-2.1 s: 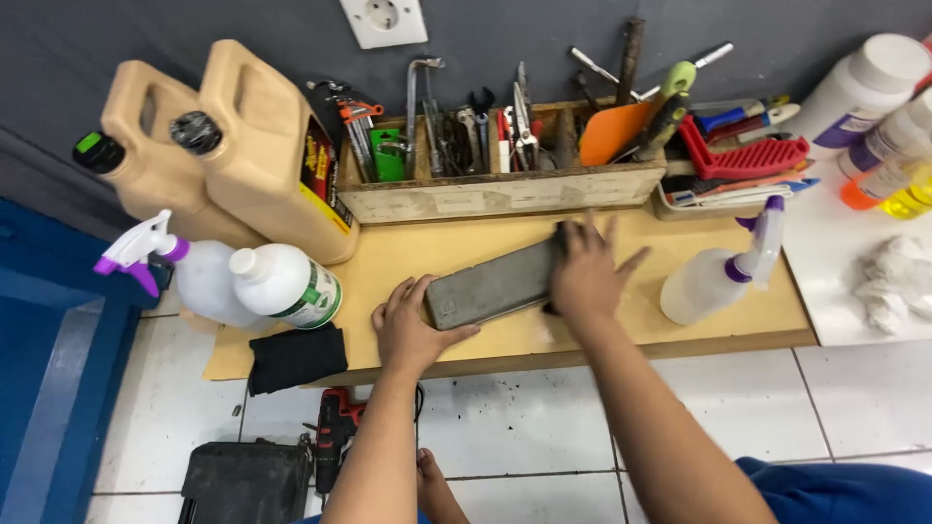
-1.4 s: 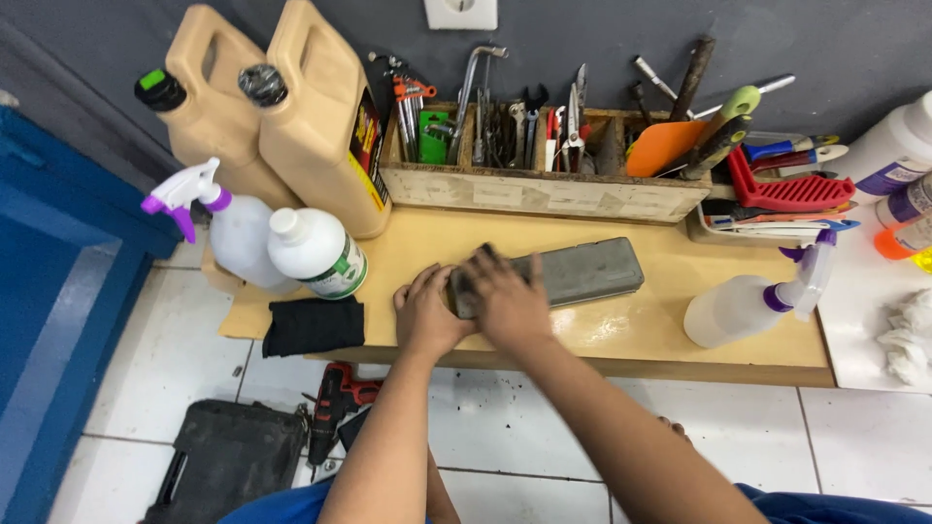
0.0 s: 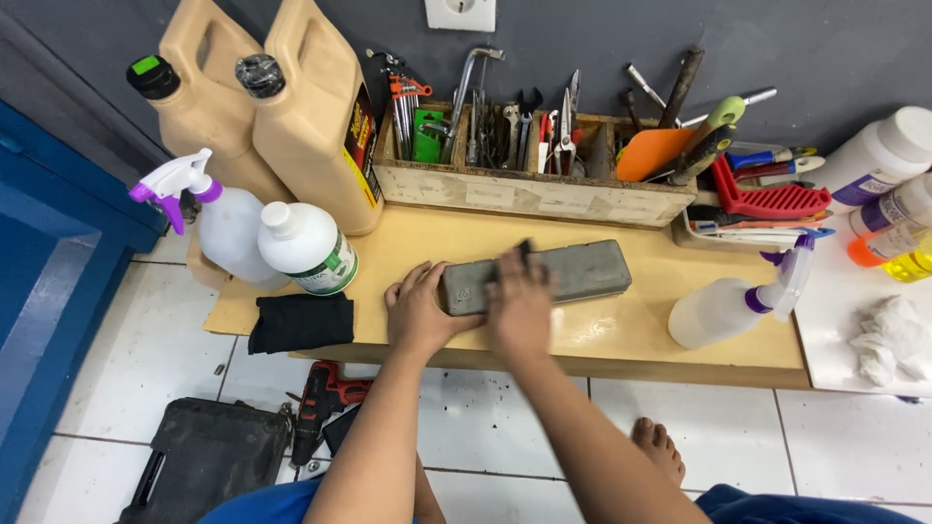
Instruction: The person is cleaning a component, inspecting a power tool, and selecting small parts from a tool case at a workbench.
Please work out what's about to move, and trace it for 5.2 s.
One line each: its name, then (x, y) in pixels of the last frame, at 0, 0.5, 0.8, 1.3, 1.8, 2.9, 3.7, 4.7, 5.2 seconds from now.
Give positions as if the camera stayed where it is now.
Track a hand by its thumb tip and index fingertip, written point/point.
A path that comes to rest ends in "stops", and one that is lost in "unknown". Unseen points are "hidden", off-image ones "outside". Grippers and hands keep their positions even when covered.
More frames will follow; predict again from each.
black cloth: (523, 262) (586, 277) (509, 274) (483, 283) (580, 253) (600, 260) (621, 285) (537, 280) (522, 269)
left hand: (488, 317)/(452, 267) (486, 318)/(449, 266) (488, 319)/(451, 265) (464, 309)/(449, 266) (484, 314)/(448, 263) (496, 323)/(453, 268) (483, 325)/(454, 263) (474, 314)/(475, 289) (479, 312)/(473, 287)
right hand: (490, 284)/(499, 255) (583, 260)/(589, 239) (522, 247)/(522, 244) (452, 297)/(453, 262) (573, 253)/(577, 233) (590, 263)/(603, 238) (612, 283)/(641, 249) (497, 302)/(480, 276) (497, 290)/(488, 277)

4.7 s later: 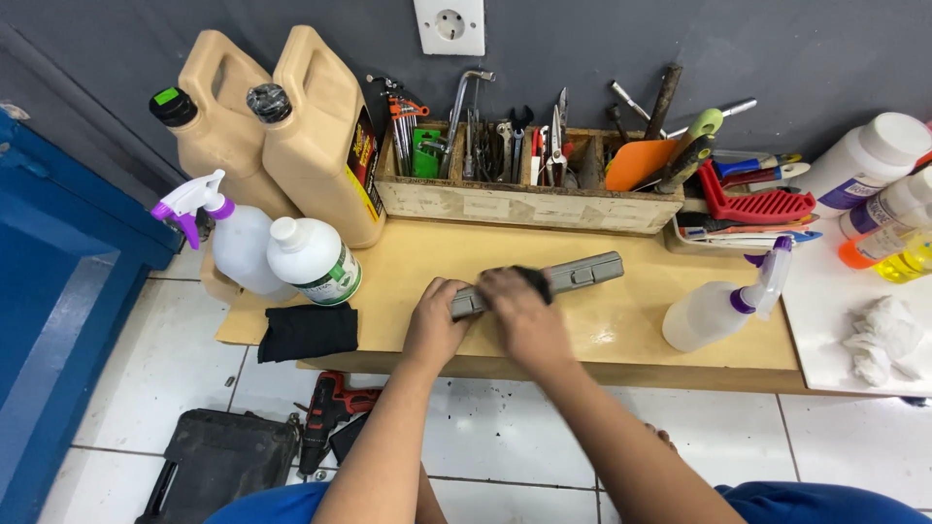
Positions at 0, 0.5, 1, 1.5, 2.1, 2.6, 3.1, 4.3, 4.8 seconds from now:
gray plastic case: (536, 284) (538, 283) (528, 271) (520, 256) (515, 256) (513, 256) (515, 256) (515, 259) (528, 280)
black cloth: (530, 284) (517, 275) (597, 273) (612, 303) (599, 286) (476, 339) (544, 329) (519, 293) (548, 280)
left hand: (472, 318)/(472, 294) (476, 316)/(471, 292) (476, 308)/(468, 281) (466, 295)/(458, 272) (462, 297)/(454, 271) (460, 296)/(451, 268) (465, 293)/(455, 269) (465, 297)/(457, 272) (464, 313)/(465, 284)
right hand: (491, 305)/(475, 281) (492, 294)/(483, 282) (590, 271)/(580, 248) (551, 304)/(563, 268) (556, 302)/(565, 275) (443, 395)/(428, 375) (583, 296)/(600, 267) (564, 268)/(537, 264) (474, 285)/(473, 268)

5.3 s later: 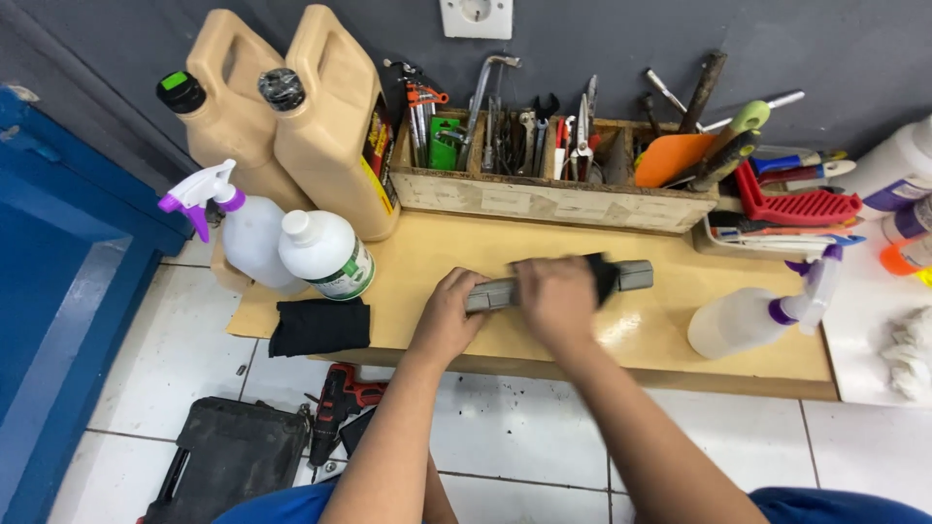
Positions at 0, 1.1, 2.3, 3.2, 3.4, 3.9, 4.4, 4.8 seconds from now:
black cloth: (596, 278) (555, 310) (521, 279) (537, 295) (503, 297) (484, 328) (507, 306) (529, 303)
left hand: (486, 318)/(489, 286) (485, 344)/(468, 261) (511, 287)/(504, 235) (514, 264)/(510, 256) (398, 264)/(442, 229) (368, 273)/(399, 239) (492, 289)/(467, 255) (542, 297)/(509, 262)
right hand: (517, 268)/(526, 278) (500, 319)/(499, 293) (533, 283)/(514, 257) (564, 248)/(540, 232) (524, 287)/(513, 296) (526, 291)/(502, 278) (536, 295)/(535, 268) (581, 287)/(589, 261)

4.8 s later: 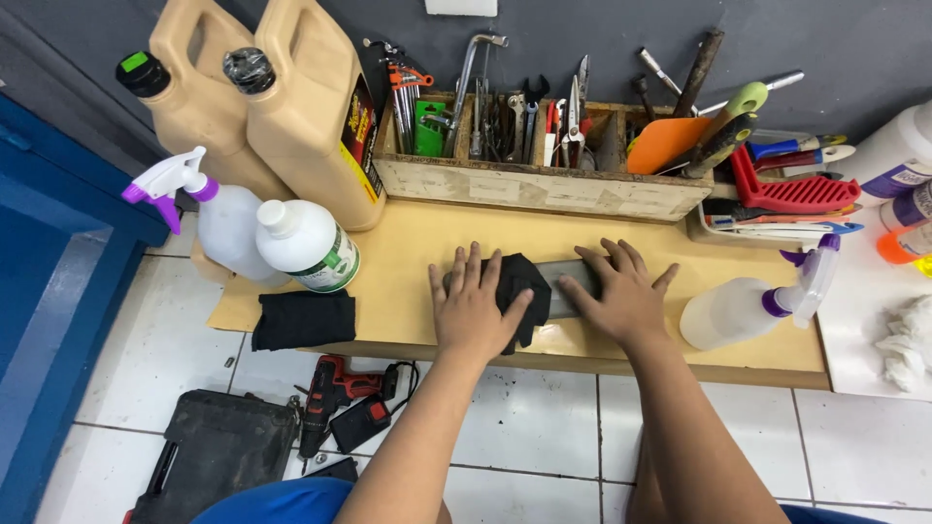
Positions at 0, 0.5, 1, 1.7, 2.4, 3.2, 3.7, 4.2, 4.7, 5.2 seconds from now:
gray plastic case: (559, 288) (546, 295) (542, 285) (619, 265) (703, 272) (722, 262) stops
black cloth: (517, 295) (565, 297) (423, 306) (535, 308) (626, 286) (656, 275) (585, 280) (527, 290) (539, 288) (570, 281)
left hand: (530, 290)/(496, 254) (566, 294)/(558, 260) (419, 299)/(410, 280) (558, 296)/(526, 251) (650, 278)/(621, 235) (671, 288)/(656, 239) (585, 271)/(594, 225) (522, 288)/(512, 262) (531, 286)/(503, 253) (425, 248)/(417, 240)
right hand: (570, 278)/(579, 251) (591, 270)/(583, 259) (598, 267)/(596, 254) (592, 298)/(601, 271) (655, 290)/(668, 257) (675, 301)/(675, 265) (586, 274)/(587, 269) (566, 265)/(542, 260) (558, 267)/(579, 254) (507, 299)/(540, 261)

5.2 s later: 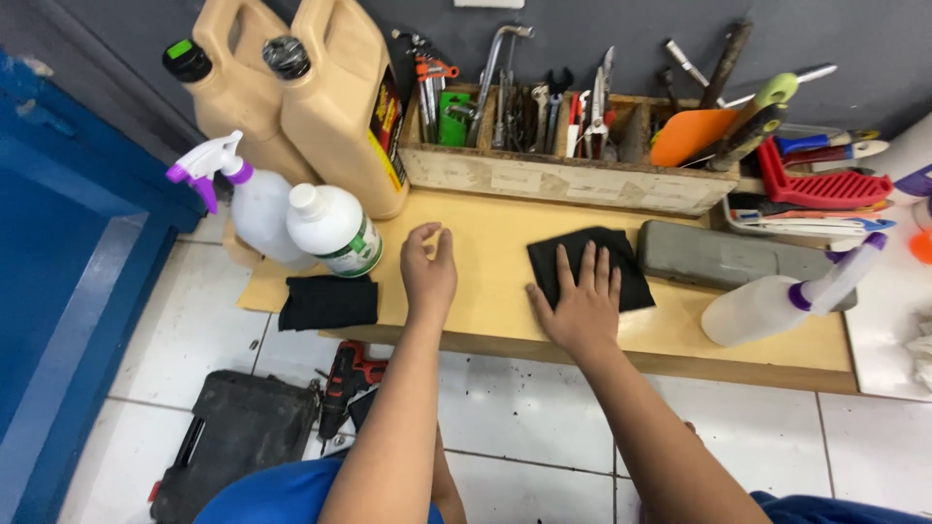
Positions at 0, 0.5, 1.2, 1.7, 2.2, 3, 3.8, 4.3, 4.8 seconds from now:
black cloth: (590, 271) (461, 320) (602, 286) (466, 439) (473, 303) (452, 248) (419, 225) (407, 222) (407, 233)
left hand: (449, 235)/(441, 228) (403, 228)/(405, 224) (480, 222)/(482, 214) (453, 228)/(462, 226) (466, 285)/(453, 274) (412, 236)/(409, 205) (408, 259)/(380, 262) (406, 273)/(407, 269) (326, 327)/(323, 326)
right hand: (527, 287)/(560, 251) (437, 370)/(425, 354) (580, 330)/(558, 300) (468, 389)/(464, 402) (478, 301)/(490, 276) (449, 241)/(455, 227) (413, 226)/(424, 195) (407, 260)/(409, 239) (310, 324)/(315, 316)

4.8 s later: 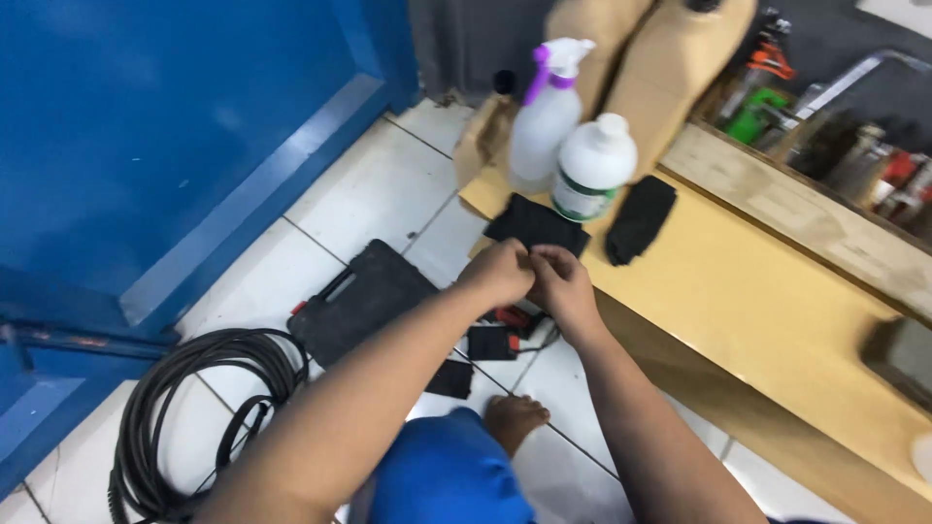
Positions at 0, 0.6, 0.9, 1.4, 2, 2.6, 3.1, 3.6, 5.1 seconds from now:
red and black cordless drill: (513, 316) (513, 316) (513, 316) (479, 297) (480, 304) (484, 315) (515, 314) (635, 305) outside
left hand: (539, 267)/(523, 263) (447, 301)/(438, 297) (451, 334)/(442, 315) (454, 336)/(442, 321) (454, 339)/(442, 325) (451, 348)/(442, 328) (474, 350)/(470, 330) (564, 328)/(567, 309) outside
right hand: (534, 257)/(532, 251) (474, 295)/(480, 287) (480, 320)/(487, 304) (498, 318)/(510, 293) (498, 326)/(507, 302) (499, 350)/(511, 320) (530, 363)/(548, 323) (630, 366)/(662, 330) (920, 391)/(914, 390)

